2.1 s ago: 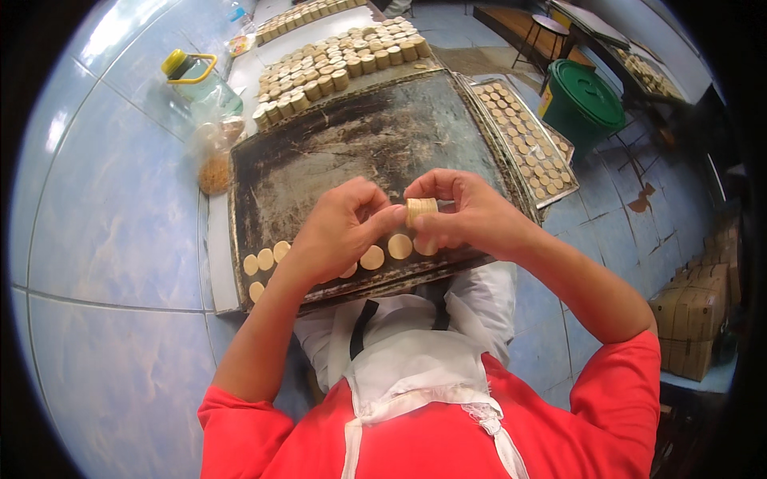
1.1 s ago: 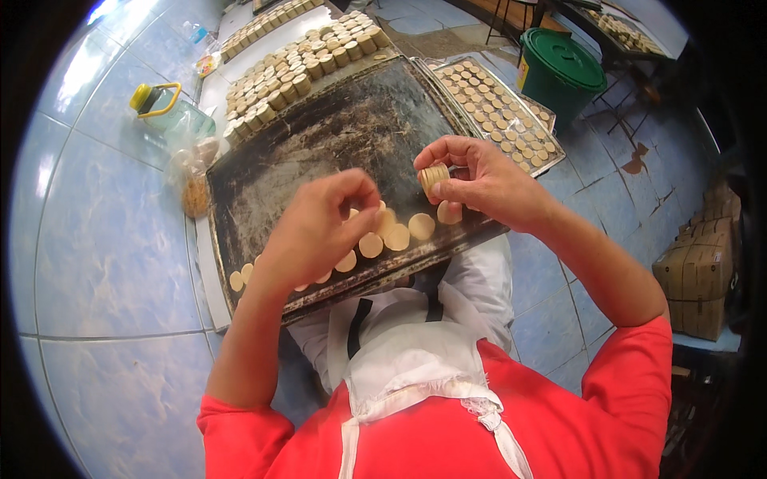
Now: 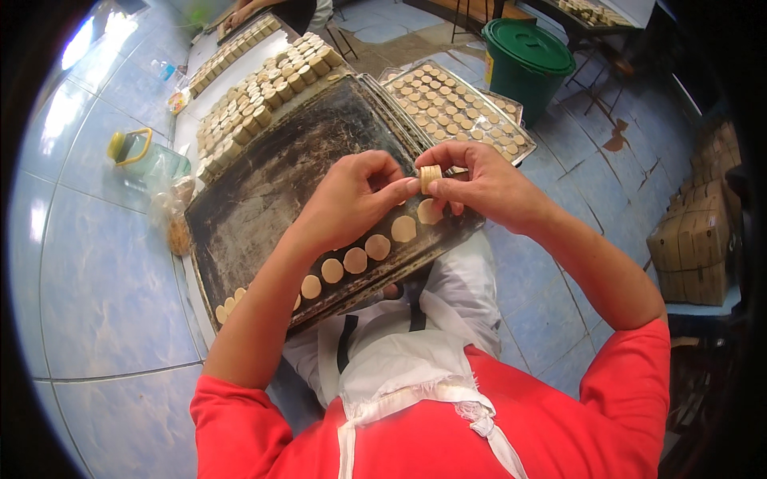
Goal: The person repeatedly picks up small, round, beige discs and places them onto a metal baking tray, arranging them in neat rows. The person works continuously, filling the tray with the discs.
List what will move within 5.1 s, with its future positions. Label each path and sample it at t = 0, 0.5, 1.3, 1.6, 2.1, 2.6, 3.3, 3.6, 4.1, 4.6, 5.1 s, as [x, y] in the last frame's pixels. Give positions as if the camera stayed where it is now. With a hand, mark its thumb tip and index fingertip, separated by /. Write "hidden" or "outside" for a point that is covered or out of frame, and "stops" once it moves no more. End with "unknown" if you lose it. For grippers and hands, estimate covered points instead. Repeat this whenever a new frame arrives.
stack of beige dough discs: [430, 180] [436, 164] [380, 174] [360, 186] [328, 204] [308, 218] [301, 230] hidden hidden hidden hidden
left hand: [412, 183]/[399, 189] [397, 162]/[384, 164] [371, 172]/[362, 183] [351, 188]/[346, 197] [316, 207]/[316, 212] [297, 221]/[293, 224] [292, 237]/[293, 235] [252, 246]/[248, 248] [199, 261]/[206, 261] [204, 247]/[206, 249] [204, 242]/[207, 246]
right hand: [428, 185]/[420, 173] [437, 172]/[426, 154] [380, 176]/[375, 165] [357, 188]/[354, 175] [326, 204]/[339, 199] [309, 209]/[319, 212] [303, 226]/[310, 227] [358, 188]/[366, 187] [446, 181]/[430, 158] [380, 125]/[362, 110] [279, 120]/[273, 93]

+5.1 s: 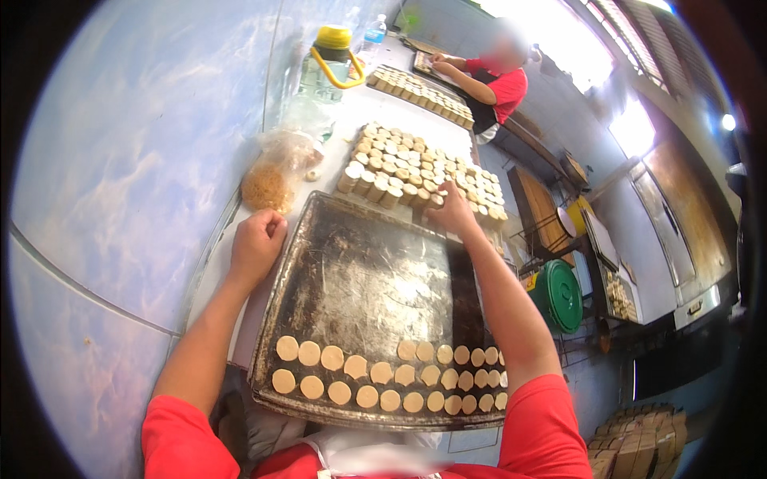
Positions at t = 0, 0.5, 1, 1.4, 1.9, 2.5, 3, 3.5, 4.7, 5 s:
stack of beige dough discs: hidden [446, 205] [415, 279] [414, 321] [398, 324] [396, 313] [356, 312] [332, 307] [353, 282] [376, 290]
left hand: [284, 224]/[278, 227] [286, 222]/[279, 223] [367, 274]/[357, 269] [362, 298]/[351, 294] [388, 324]/[376, 320] [331, 311]/[314, 301] [336, 304]/[326, 300] [316, 306]/[303, 305] [336, 280]/[322, 281] [338, 284]/[325, 281]
right hand: [426, 211]/[442, 187] [438, 203]/[443, 195] [411, 285]/[414, 261] [410, 326]/[413, 306] [394, 325]/[393, 311] [383, 325]/[380, 310] [356, 319]/[349, 300] [329, 315]/[326, 298] [355, 290]/[359, 289] [373, 291]/[375, 296]

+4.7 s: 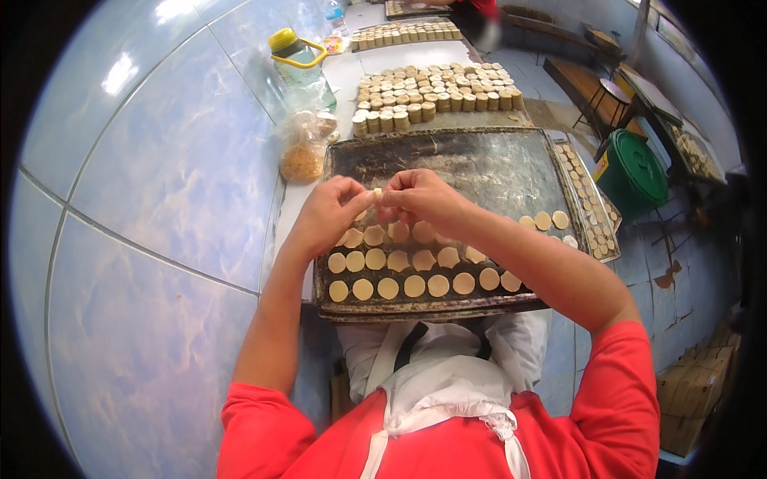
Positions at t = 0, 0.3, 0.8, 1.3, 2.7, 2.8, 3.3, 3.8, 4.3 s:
stack of beige dough discs: [379, 195] [399, 193] [414, 195] hidden hidden hidden hidden hidden hidden
stack of beige dough discs: hidden hidden hidden hidden [436, 176] [441, 177] [476, 186] [483, 191] [504, 194]
left hand: [364, 200]/[356, 206] [369, 202]/[361, 206] [394, 200]/[384, 202] [351, 205]/[346, 202] [393, 206]/[386, 201] [418, 195]/[411, 192] [434, 178]/[428, 178] [478, 191]/[468, 190] [502, 194]/[490, 195]
right hand: [378, 199]/[386, 199] [396, 195]/[402, 200] [420, 197]/[422, 203] [455, 194]/[450, 192] [433, 191]/[426, 175] [438, 189]/[432, 169] [473, 188]/[468, 177] [486, 191]/[486, 195] [508, 192]/[506, 198]

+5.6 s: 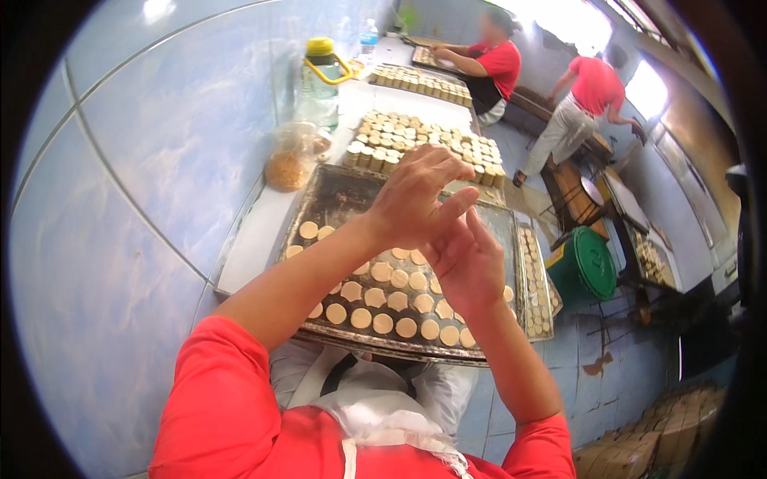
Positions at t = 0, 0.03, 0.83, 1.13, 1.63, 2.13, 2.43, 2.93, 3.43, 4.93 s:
stack of beige dough discs: hidden hidden hidden hidden hidden hidden [400, 165] [394, 158] [419, 194] [504, 243]
left hand: [476, 188]/[468, 171] [466, 183]/[459, 166] [336, 154]/[324, 129] [287, 188]/[278, 178] [295, 195]/[289, 187] [294, 195]/[291, 192] [293, 195]/[291, 192] [290, 185]/[291, 187] [416, 192]/[412, 201] [481, 236]/[477, 230]
right hand: [473, 208]/[441, 199] [466, 204]/[431, 197] [378, 134]/[358, 121] [421, 153]/[428, 142] [390, 175]/[399, 158] [401, 170]/[407, 170] [393, 179]/[399, 176] [395, 156]/[395, 149] [422, 194]/[421, 194] [508, 244]/[507, 239]

